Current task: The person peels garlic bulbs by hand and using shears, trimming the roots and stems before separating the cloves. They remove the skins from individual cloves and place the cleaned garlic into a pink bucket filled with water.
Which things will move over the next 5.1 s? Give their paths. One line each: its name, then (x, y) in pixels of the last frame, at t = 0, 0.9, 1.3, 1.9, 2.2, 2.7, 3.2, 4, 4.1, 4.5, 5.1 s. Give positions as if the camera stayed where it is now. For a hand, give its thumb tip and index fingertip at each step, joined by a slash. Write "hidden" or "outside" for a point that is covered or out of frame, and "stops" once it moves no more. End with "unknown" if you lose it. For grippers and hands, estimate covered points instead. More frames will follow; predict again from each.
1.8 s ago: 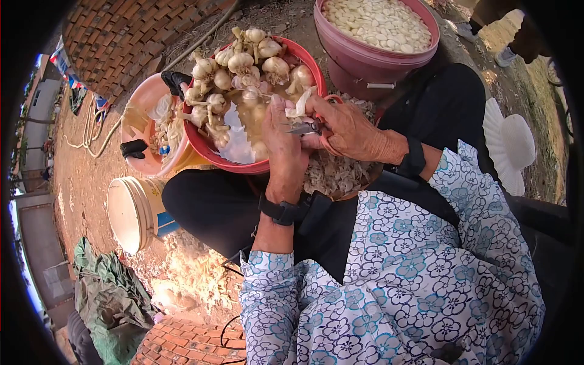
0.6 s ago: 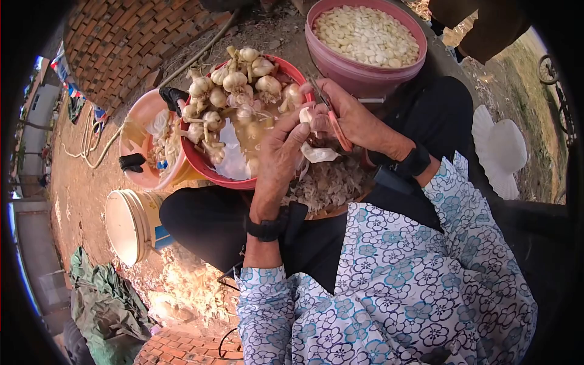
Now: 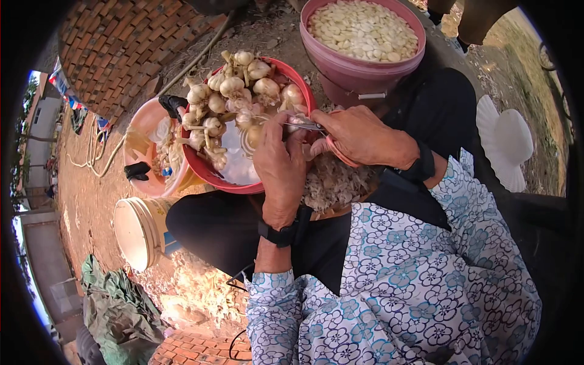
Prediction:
orange-handled scissors: (325, 134) (320, 122) (329, 139) (312, 136) (300, 138) (320, 123) (357, 106) (353, 112) (359, 108) (360, 110) (325, 66)
partly peeled garlic bulb: (301, 139) (304, 135) (307, 151) (299, 169) (293, 182) (300, 154) (304, 163) (279, 160) (274, 164) (283, 157) (283, 153)
left hand: (297, 129)/(289, 115) (289, 122)/(296, 112) (282, 130)/(286, 121) (305, 157)/(320, 159) (275, 154)/(293, 142) (286, 134)/(295, 121) (286, 135)/(300, 126) (256, 132)/(273, 126) (251, 136)/(269, 131) (261, 127)/(276, 125) (261, 129)/(278, 121)
right hand: (319, 142)/(311, 113) (314, 128)/(305, 119) (309, 138)/(297, 135) (315, 153)/(302, 128) (301, 149)/(292, 126) (304, 127)/(306, 112) (330, 100)/(333, 104) (338, 115)/(335, 108) (344, 106)/(340, 101) (340, 106)/(344, 103) (298, 62)/(296, 57)

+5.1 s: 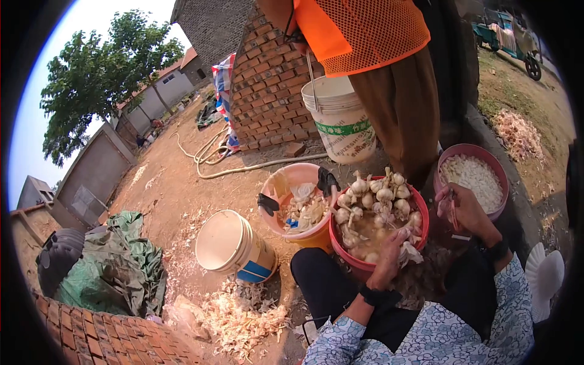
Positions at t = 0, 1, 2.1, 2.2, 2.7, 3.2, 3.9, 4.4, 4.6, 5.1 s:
orange-handled scissors: (453, 208) (423, 237) (472, 173) (470, 180) (419, 244) (440, 232) (421, 240) (423, 241) (435, 235) (439, 233)
partly peeled garlic bulb: (409, 248) (411, 254) (409, 240) (408, 235) (414, 235) (422, 245) (408, 228) (404, 236) (408, 239) (422, 257)
left hand: (405, 230)/(414, 229) (412, 232)/(420, 228) (394, 225)/(411, 224) (391, 224)/(409, 220) (405, 227)/(412, 224) (418, 230)/(426, 233) (400, 226)/(406, 223) (393, 225)/(406, 224) (401, 227)/(406, 222) (425, 241)/(429, 234)
right hand: (443, 202)/(442, 199) (423, 245)/(415, 231) (466, 179)/(464, 167) (462, 184)/(461, 176) (414, 250)/(418, 243) (436, 232)/(434, 240) (410, 242)/(420, 233) (418, 244)/(416, 234) (426, 236)/(419, 236) (430, 236)/(417, 230)

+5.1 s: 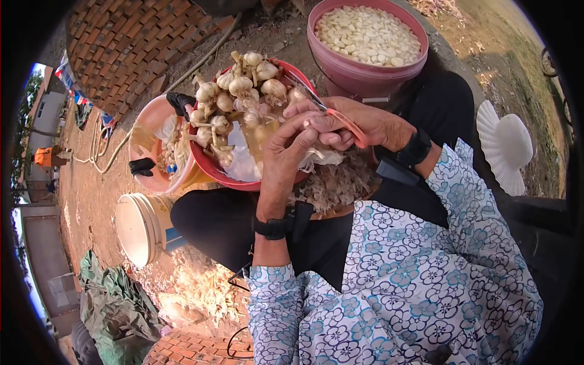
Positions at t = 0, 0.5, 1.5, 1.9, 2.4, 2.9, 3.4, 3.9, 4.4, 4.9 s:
orange-handled scissors: (328, 111) (328, 136) (340, 113) (337, 101) (333, 107) (333, 108) (341, 107) (338, 109) (335, 105) (346, 81)
partly peeled garlic bulb: (317, 153) (304, 143) (304, 146) (311, 147) (314, 150) (312, 147) (313, 155) (312, 149) (317, 153) (298, 120)
garlic clove: hidden (300, 122) (300, 122) (304, 122) (305, 126) (307, 118) (313, 127) (324, 112) (321, 106) hidden
left hand: (311, 130)/(315, 116) (300, 128)/(292, 113) (297, 125)/(296, 114) (303, 125)/(299, 113) (302, 126)/(303, 116) (308, 126)/(300, 110) (301, 125)/(309, 119) (294, 120)/(300, 108) (299, 122)/(308, 112) (284, 123)/(285, 103)
right hand: (311, 121)/(292, 117) (314, 156)/(323, 128) (321, 126)/(322, 131) (313, 117)/(320, 99) (313, 122)/(319, 110) (317, 120)/(326, 101) (327, 127)/(323, 117) (324, 112)/(315, 106) (324, 106)/(316, 94) (340, 93)/(327, 76)

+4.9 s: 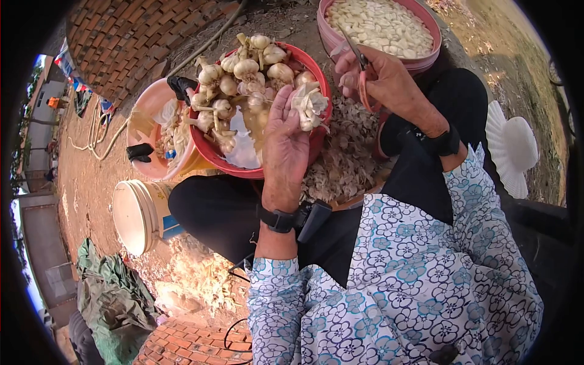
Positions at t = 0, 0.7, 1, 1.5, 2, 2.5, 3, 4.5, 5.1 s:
orange-handled scissors: (362, 68) (347, 85) (333, 120) (344, 135) (331, 99) (325, 108) (316, 92) hidden hidden
partly peeled garlic bulb: (308, 105) (303, 100) (292, 95) (298, 107) (300, 108) (303, 114) (280, 111) (247, 136) (266, 113)
left hand: (294, 107)/(295, 87) (295, 106)/(294, 88) (284, 106)/(278, 87) (274, 108)/(283, 95) (284, 108)/(299, 98) (288, 110)/(302, 105) (265, 114)/(275, 101) (228, 140)/(242, 127) (242, 114)/(257, 106)
right hand: (354, 79)/(341, 61) (331, 100)/(334, 89) (324, 143)/(333, 112) (328, 147)/(343, 148) (327, 112)/(322, 100) (312, 114)/(316, 107) (297, 95)/(292, 89) (334, 182)/(331, 178) (358, 194)/(351, 190)

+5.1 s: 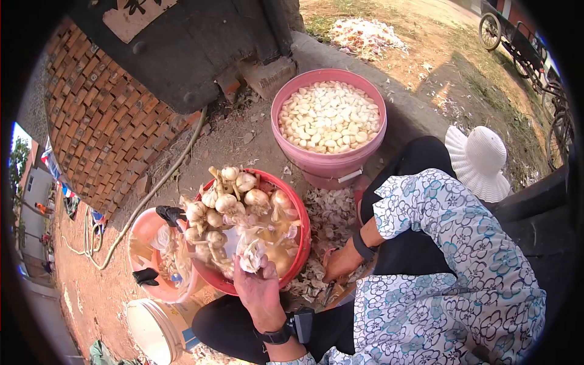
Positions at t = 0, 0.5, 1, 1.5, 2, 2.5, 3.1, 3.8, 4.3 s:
orange-handled scissors: hidden (329, 103) (294, 224) (291, 217) (288, 208) (294, 218) (296, 229) (333, 126) (311, 213)
partly peeled garlic bulb: (251, 251) (259, 234) (294, 234) (289, 235) (286, 235) (287, 235) (286, 236) (295, 228) (275, 220)
left hand: (234, 256)/(243, 248) (244, 245)/(248, 233) (278, 230)/(287, 224) (276, 233)/(284, 222) (277, 233)/(285, 222) (274, 232)/(280, 223) (275, 234)/(281, 226) (279, 233)/(290, 219) (267, 232)/(269, 218)
right hand: (341, 277)/(335, 276) (331, 125)/(323, 111) (301, 232)/(285, 223) (292, 226)/(283, 222) (279, 216)/(281, 212) (295, 225)/(283, 215) (298, 234)/(287, 227) (316, 136)/(313, 127) (303, 221)/(298, 210)

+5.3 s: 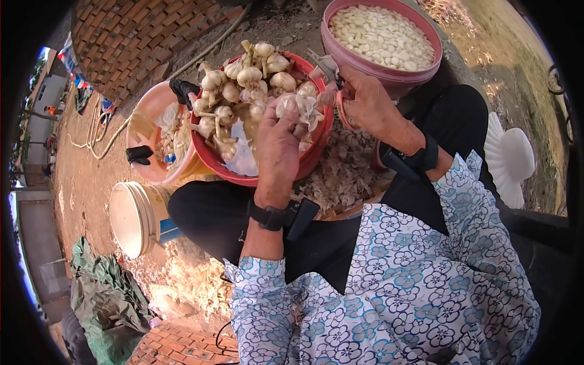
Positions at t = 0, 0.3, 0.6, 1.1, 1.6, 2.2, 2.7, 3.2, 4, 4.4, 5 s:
orange-handled scissors: (339, 89) (333, 96) (337, 94) (326, 107) (330, 103) (310, 122) (308, 143) (317, 97) (329, 96) (330, 103) (329, 77)
partly peeled garlic bulb: (300, 109) (308, 106) (309, 102) (302, 101) (305, 105) (297, 110) (292, 134) (295, 116) (320, 119) (328, 120) (309, 103)
left hand: (288, 101)/(292, 94) (303, 106)/(304, 96) (319, 115)/(304, 94) (299, 109)/(291, 96) (308, 104)/(289, 98) (284, 103)/(284, 98) (274, 109)/(286, 104) (270, 98)/(288, 102) (310, 111)/(303, 108) (309, 113)/(307, 110) (292, 110)/(292, 103)
right hand: (327, 97)/(324, 79) (323, 107)/(320, 81) (321, 98)/(330, 91) (311, 102)/(306, 87) (321, 96)/(311, 81) (296, 110)/(297, 85) (293, 130)/(288, 107) (300, 95)/(282, 89) (310, 94)/(301, 101) (321, 98)/(312, 104) (312, 76)/(300, 79)

